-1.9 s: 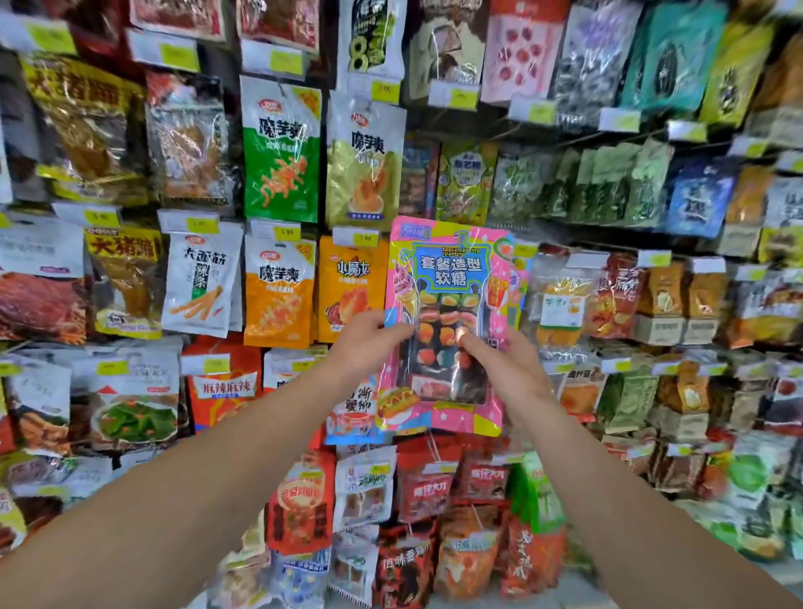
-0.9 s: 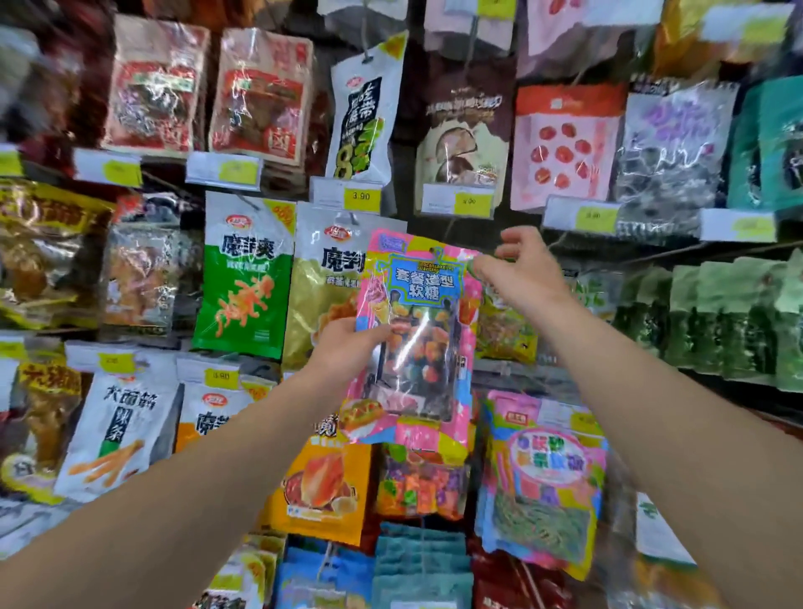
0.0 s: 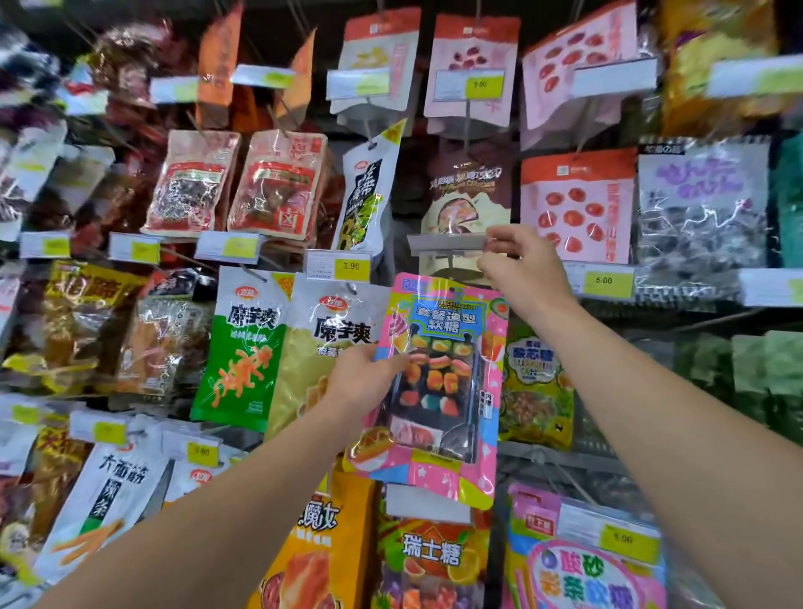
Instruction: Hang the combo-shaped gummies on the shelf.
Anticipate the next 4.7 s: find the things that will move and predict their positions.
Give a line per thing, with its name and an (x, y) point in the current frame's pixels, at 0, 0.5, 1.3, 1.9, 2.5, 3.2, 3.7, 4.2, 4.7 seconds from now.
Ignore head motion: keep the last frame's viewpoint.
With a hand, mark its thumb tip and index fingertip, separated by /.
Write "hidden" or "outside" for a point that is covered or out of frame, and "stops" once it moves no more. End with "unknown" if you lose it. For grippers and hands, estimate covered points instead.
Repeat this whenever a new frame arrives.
pink combo-shaped gummy pack: (433, 387) (438, 374) (447, 377) (444, 374) (431, 395) stops
price tag holder with yellow label: (448, 244) (448, 243) (449, 266) stops
left hand: (411, 355)/(403, 363) (425, 340)/(408, 353) (415, 378)/(398, 354) (417, 406)/(404, 354) (307, 526)/(320, 470) outside unknown
right hand: (479, 256)/(483, 230) (477, 257)/(480, 230) (456, 400)/(492, 342) (451, 404)/(493, 358) (341, 570)/(401, 498) outside unknown

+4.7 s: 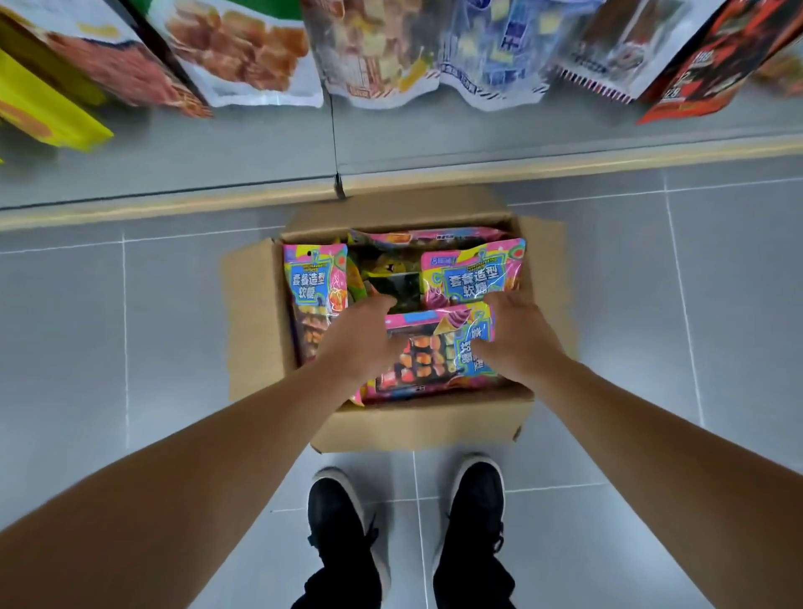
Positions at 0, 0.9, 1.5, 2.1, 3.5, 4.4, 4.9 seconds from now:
pink combo-shaped gummy pack: (424, 353) (466, 301) hidden hidden hidden hidden hidden
left hand: (402, 332)/(391, 294) (440, 314)/(427, 324) unknown
right hand: (475, 341)/(486, 296) (502, 284)/(561, 230) unknown

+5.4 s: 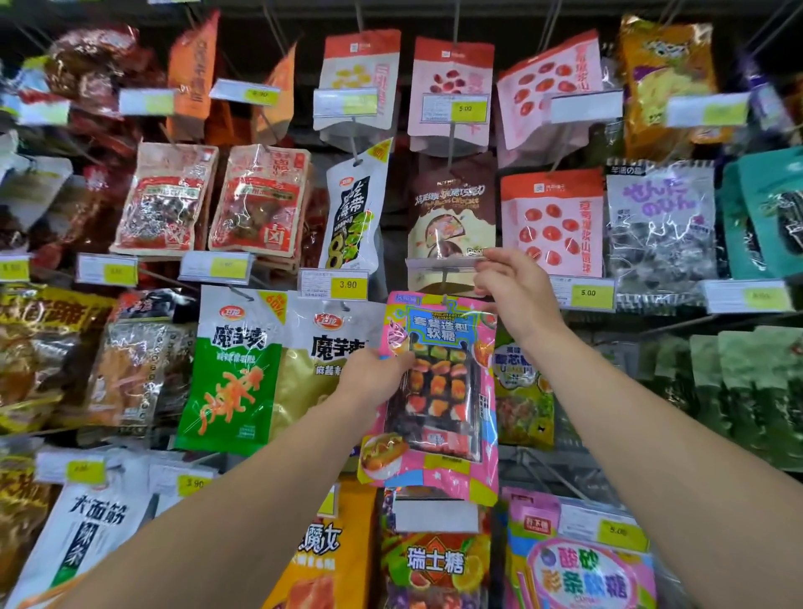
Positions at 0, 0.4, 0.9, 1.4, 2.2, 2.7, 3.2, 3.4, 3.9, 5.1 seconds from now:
pink combo-shaped gummy pack: (435, 396) (448, 397) (446, 394) (413, 382) outside stops
price tag holder with yellow label: (444, 264) (445, 285) stops
left hand: (416, 352)/(411, 367) (423, 361)/(412, 376) (416, 423)/(406, 371) (409, 427)/(397, 373) outside unknown
right hand: (474, 275)/(478, 251) (457, 406)/(473, 350) (452, 418)/(471, 365) (443, 424)/(470, 375) outside unknown

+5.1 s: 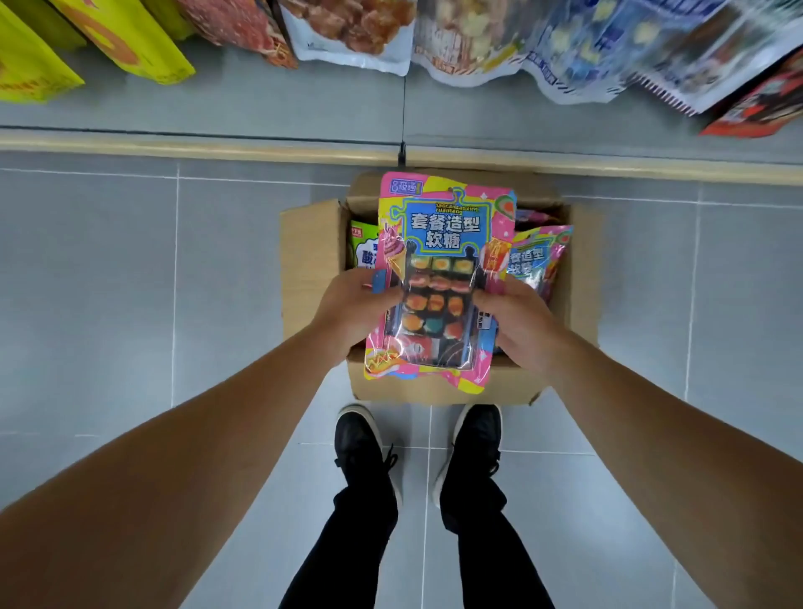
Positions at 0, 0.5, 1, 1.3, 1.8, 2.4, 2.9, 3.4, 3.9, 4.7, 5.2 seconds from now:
pink combo-shaped gummy pack: (439, 284) (728, 334) hidden hidden hidden hidden hidden hidden hidden hidden hidden
left hand: (403, 293)/(398, 299) (472, 300)/(452, 320) unknown
right hand: (468, 300)/(459, 290) (670, 333)/(662, 294) unknown

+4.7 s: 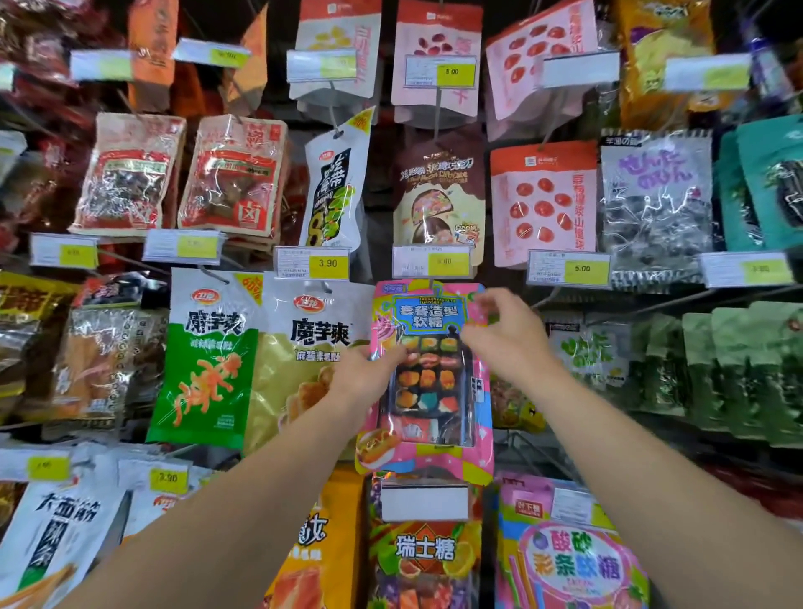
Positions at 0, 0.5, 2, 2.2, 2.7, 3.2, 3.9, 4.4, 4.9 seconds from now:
pink combo-shaped gummy pack: (427, 380) (424, 365) (403, 399) stops
left hand: (413, 341)/(401, 364) (396, 387)/(373, 343) outside outside unknown
right hand: (462, 331)/(472, 296) (441, 408)/(472, 348) outside outside unknown

